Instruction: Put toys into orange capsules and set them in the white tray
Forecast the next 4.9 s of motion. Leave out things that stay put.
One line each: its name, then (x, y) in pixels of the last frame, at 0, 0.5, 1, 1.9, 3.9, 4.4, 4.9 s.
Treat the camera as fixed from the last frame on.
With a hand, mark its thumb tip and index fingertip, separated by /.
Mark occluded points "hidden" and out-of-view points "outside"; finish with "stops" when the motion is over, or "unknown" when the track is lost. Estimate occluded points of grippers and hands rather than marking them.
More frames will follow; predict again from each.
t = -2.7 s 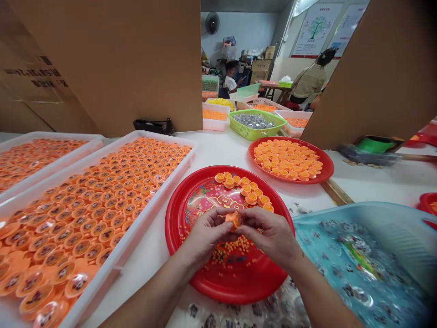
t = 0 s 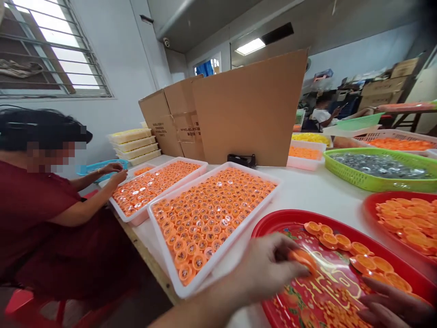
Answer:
orange capsule: (303, 261) (190, 230) hidden hidden hidden hidden hidden
left hand: (312, 272)/(302, 252) (192, 231)/(194, 226) (196, 231)/(202, 230) (354, 247)/(351, 238) (354, 261)/(358, 267) (397, 307)/(372, 295) (335, 283)/(334, 279)

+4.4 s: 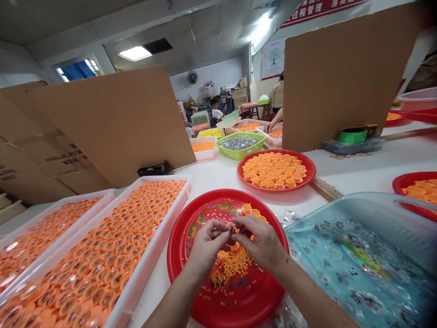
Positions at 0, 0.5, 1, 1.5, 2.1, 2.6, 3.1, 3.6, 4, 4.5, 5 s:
orange capsule: hidden hidden (213, 238) (205, 241) (216, 258) (218, 258) (215, 251) (213, 249) (217, 253) (217, 256) (216, 251)
clear printed capsule lid: hidden hidden (237, 232) (243, 231) (230, 241) (223, 250) (217, 249) (214, 248) (217, 251) (218, 255) (216, 250)
left hand: (232, 231)/(227, 232) (211, 239)/(215, 235) (216, 243)/(218, 234) (210, 243)/(206, 238) (220, 246)/(220, 250) (214, 247)/(221, 250) (210, 241)/(215, 245) (211, 241)/(216, 240) (215, 245)/(222, 247) (216, 251)/(223, 241) (214, 247)/(220, 242)
right hand: (235, 233)/(231, 225) (229, 242)/(227, 235) (240, 231)/(235, 223) (249, 234)/(241, 223) (230, 253)/(226, 234) (229, 258)/(214, 249) (221, 253)/(224, 250) (217, 250)/(219, 248) (222, 248)/(215, 249) (226, 258)/(221, 252) (223, 255)/(217, 246)

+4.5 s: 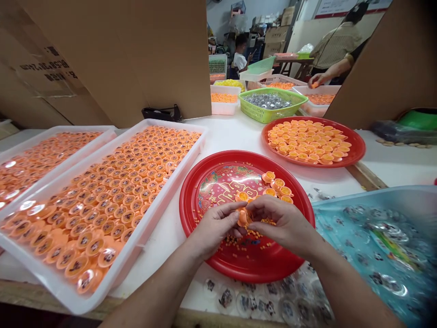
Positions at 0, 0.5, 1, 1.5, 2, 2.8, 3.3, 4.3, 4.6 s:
orange capsule: (243, 218) (243, 213) (244, 215) (241, 208) (236, 214) (123, 233) hidden hidden hidden
clear printed capsule lid: (244, 217) (243, 213) (244, 214) (242, 206) (237, 211) (123, 232) hidden hidden hidden
left hand: (246, 214)/(249, 204) (244, 210)/(246, 205) (247, 214)/(249, 205) (245, 213)/(245, 210) (237, 218)/(239, 211) (121, 233)/(138, 224) (242, 222)/(239, 206) (243, 210)/(243, 207) (245, 213)/(247, 208)
right hand: (254, 222)/(248, 215) (250, 218)/(244, 209) (250, 219)/(245, 214) (248, 216)/(247, 202) (245, 223)/(241, 209) (272, 202)/(265, 184) (304, 184)/(300, 175) (345, 238)/(340, 243) (294, 214)/(284, 213)

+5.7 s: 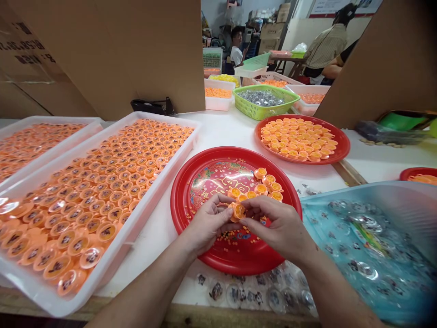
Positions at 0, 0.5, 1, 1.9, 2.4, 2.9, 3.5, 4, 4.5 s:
orange capsule: (237, 211) (237, 209) (234, 208) (234, 208) (77, 201) (89, 228) hidden hidden hidden
orange capsule: (234, 194) (234, 194) (234, 194) (234, 194) (234, 194) (234, 194) (235, 192) (232, 205) (237, 212)
clear printed capsule lid: (238, 210) (237, 209) (234, 207) (235, 206) (84, 198) (94, 224) hidden hidden hidden
left hand: (238, 209)/(235, 204) (241, 212)/(241, 203) (244, 215)/(242, 198) (241, 216)/(240, 209) (90, 199)/(97, 190) (85, 228)/(107, 215) (235, 199)/(240, 189) (242, 213)/(235, 202) (248, 222)/(244, 207)
right hand: (245, 218)/(241, 209) (245, 216)/(240, 207) (246, 214)/(235, 209) (238, 216)/(239, 210) (250, 207)/(246, 191) (255, 204)/(251, 188) (284, 187)/(280, 180) (309, 235)/(304, 236) (315, 241)/(308, 241)

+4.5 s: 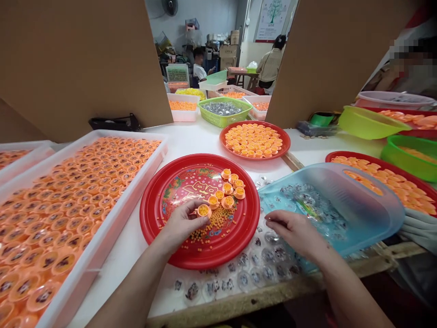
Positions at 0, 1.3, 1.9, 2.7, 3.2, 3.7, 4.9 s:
orange capsule: (203, 211) (213, 216) (214, 215) (208, 209) (212, 211) (18, 242) hidden
clear printed capsule lid: (269, 224) (213, 215) (214, 214) (208, 208) (213, 209) (15, 241) hidden
left hand: (212, 218)/(210, 206) (215, 216)/(218, 207) (212, 215)/(219, 205) (212, 213)/(211, 206) (214, 217)/(213, 207) (17, 239)/(30, 227) (209, 207)/(208, 202)
right hand: (269, 222)/(265, 223) (219, 218)/(215, 212) (217, 215)/(212, 210) (216, 213)/(215, 203) (218, 218)/(216, 205) (220, 210)/(220, 194) (245, 185)/(243, 181)

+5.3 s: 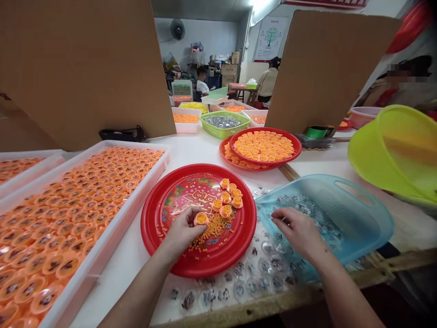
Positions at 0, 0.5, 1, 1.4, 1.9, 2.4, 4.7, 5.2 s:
orange capsule: (201, 220) (199, 219) (197, 219) (196, 217) (196, 215) (202, 220) outside hidden
clear printed capsule lid: hidden hidden (268, 211) (195, 203) (195, 214) (201, 219) outside hidden
left hand: (210, 225)/(206, 215) (202, 219)/(200, 211) (200, 217)/(197, 213) (194, 211)/(195, 213) (194, 211)/(201, 207) (198, 214)/(202, 216) outside/(17, 268) (178, 204)/(182, 196)
right hand: (274, 218)/(272, 219) (270, 238)/(266, 234) (271, 216)/(268, 213) (203, 203)/(193, 201) (204, 217)/(196, 207) (205, 224)/(197, 213) unknown

